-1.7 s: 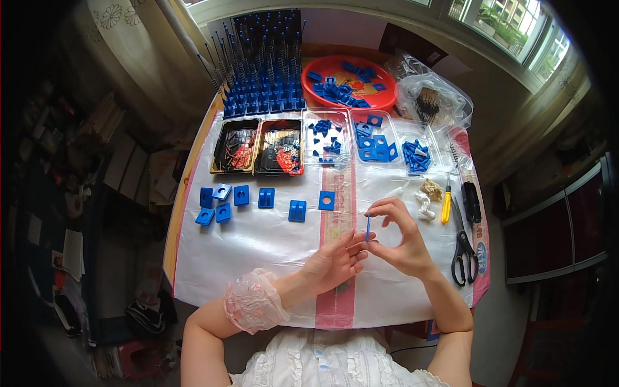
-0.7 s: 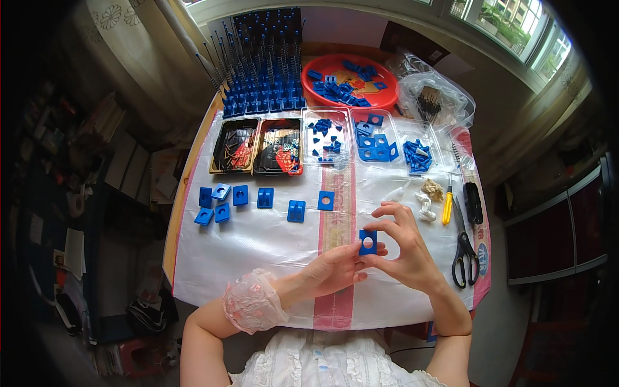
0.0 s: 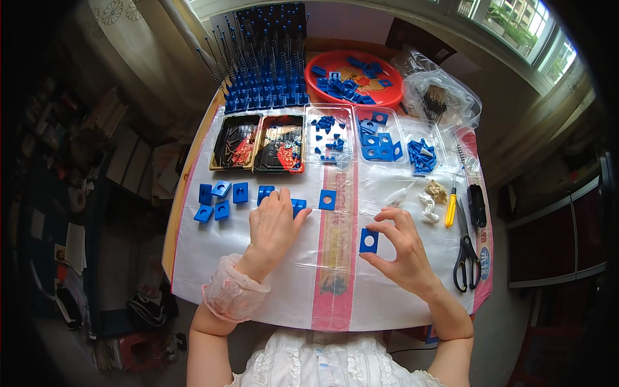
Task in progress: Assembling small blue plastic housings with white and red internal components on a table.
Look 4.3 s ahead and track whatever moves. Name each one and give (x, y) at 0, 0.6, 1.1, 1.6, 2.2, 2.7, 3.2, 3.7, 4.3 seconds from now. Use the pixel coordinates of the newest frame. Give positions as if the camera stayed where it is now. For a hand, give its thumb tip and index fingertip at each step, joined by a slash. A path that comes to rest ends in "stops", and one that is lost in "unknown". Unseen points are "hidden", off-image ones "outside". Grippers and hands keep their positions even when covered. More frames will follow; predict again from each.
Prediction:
blue ribbed plastic housing: (298, 207) (352, 227) (356, 240) stops
left hand: (304, 207)/(285, 204) (343, 221)/(358, 226) (351, 235)/(367, 239) stops

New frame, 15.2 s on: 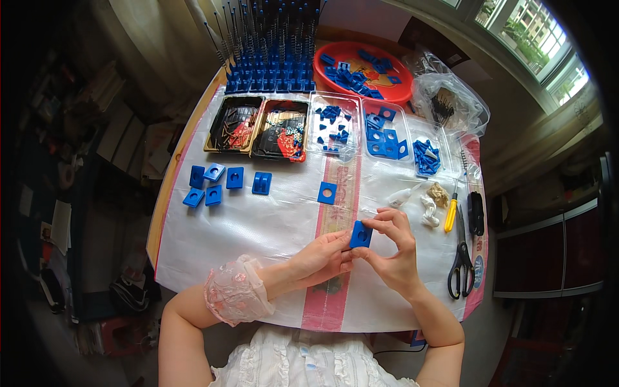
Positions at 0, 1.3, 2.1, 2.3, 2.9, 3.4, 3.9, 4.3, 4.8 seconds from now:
left hand: (351, 233)/(364, 237) (355, 239)/(367, 231) (353, 235)/(364, 227) (354, 237)/(364, 226) (354, 240)/(365, 229) stops
right hand: (359, 250)/(366, 224) (361, 252)/(367, 226) (367, 234)/(368, 239) (365, 236)/(367, 243) (369, 233)/(366, 244) stops

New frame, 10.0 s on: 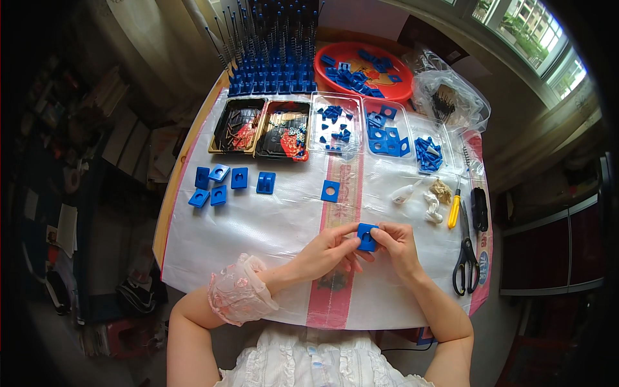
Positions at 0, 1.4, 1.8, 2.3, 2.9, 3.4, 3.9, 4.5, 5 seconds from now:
left hand: (359, 238)/(371, 229) (357, 233)/(366, 228) (358, 234)/(367, 227) (357, 234)/(368, 229) (360, 246)/(369, 229) (360, 248)/(370, 228) stops

